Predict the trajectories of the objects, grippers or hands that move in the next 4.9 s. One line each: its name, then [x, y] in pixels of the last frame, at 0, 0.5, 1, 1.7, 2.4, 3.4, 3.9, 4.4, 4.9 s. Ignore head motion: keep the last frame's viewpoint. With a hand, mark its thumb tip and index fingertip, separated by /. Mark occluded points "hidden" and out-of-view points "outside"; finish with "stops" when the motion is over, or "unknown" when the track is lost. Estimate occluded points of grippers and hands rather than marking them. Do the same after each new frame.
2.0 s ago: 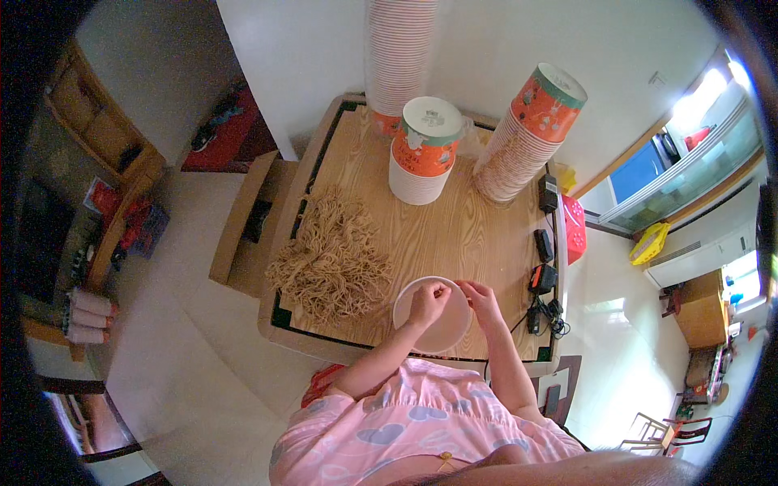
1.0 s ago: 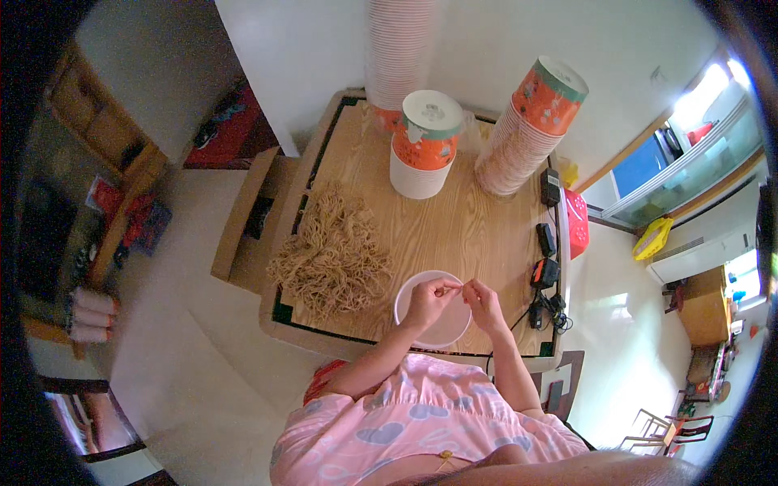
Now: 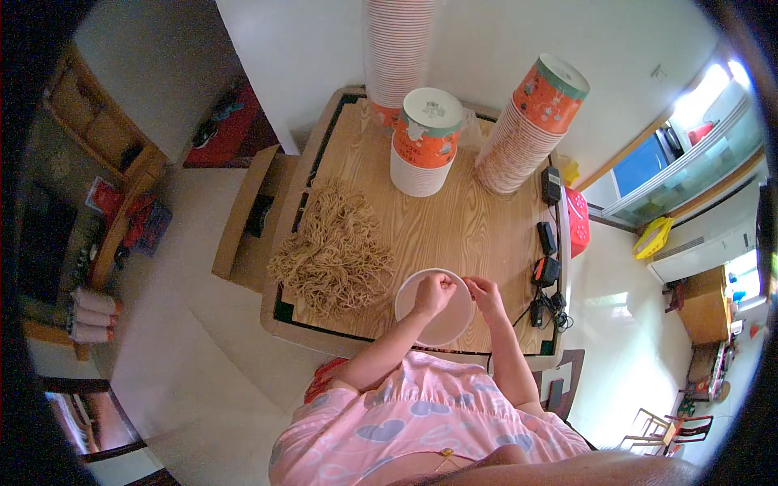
orange and green paper bucket: [435, 310] [435, 310] [443, 324] [445, 333] [445, 331] stops
tan twine handle: [458, 283] [460, 281] [458, 286] [449, 302] stops

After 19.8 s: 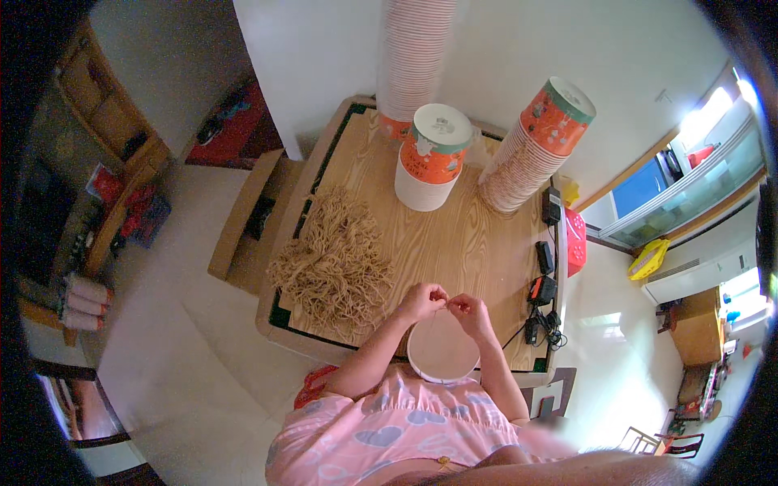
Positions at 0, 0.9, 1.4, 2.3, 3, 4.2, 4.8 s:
tan twine handle: [434, 320] [437, 315] [442, 311] [443, 306] [448, 314] [449, 325] [452, 323]
left hand: [444, 302]/[444, 299] [446, 294]/[446, 289] [444, 291]/[445, 284] [430, 299]/[430, 295] [442, 311]/[442, 305] [446, 318]/[445, 315] [444, 320]/[442, 316]
right hand: [450, 307]/[451, 304] [449, 300]/[451, 301] [449, 299]/[446, 304] [454, 318]/[455, 316] [458, 327]/[459, 320] stops

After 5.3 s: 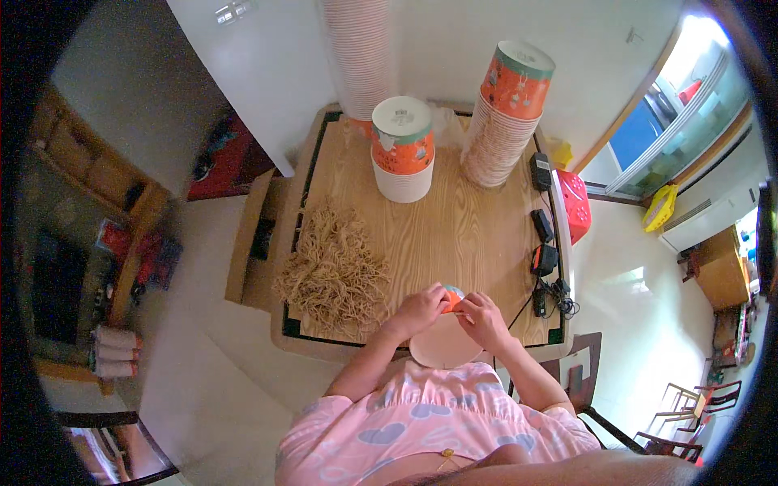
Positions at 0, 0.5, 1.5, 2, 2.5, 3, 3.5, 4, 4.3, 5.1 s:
orange and green paper bucket: [446, 332] [461, 328] [483, 291] [517, 290] [490, 285] [509, 288] [528, 248] [572, 38] [540, 39] [520, 66]
tan twine handle: [452, 310] [474, 296] [515, 272] [493, 278] [518, 284] [549, 279] hidden hidden hidden hidden
left hand: [448, 303]/[444, 299] [471, 291]/[466, 285] [512, 275]/[517, 263] [453, 272]/[445, 262] [469, 293]/[459, 281] [468, 283]/[479, 258] [485, 275]/[480, 242] [437, 272]/[426, 256] stops
right hand: [462, 315]/[460, 309] [484, 304]/[485, 295] [506, 281]/[506, 262] [502, 280]/[494, 281] [515, 285]/[503, 284] [550, 259]/[548, 257] [573, 223]/[568, 207] [616, 62]/[613, 47] [585, 55]/[581, 38] [557, 71]/[548, 54]

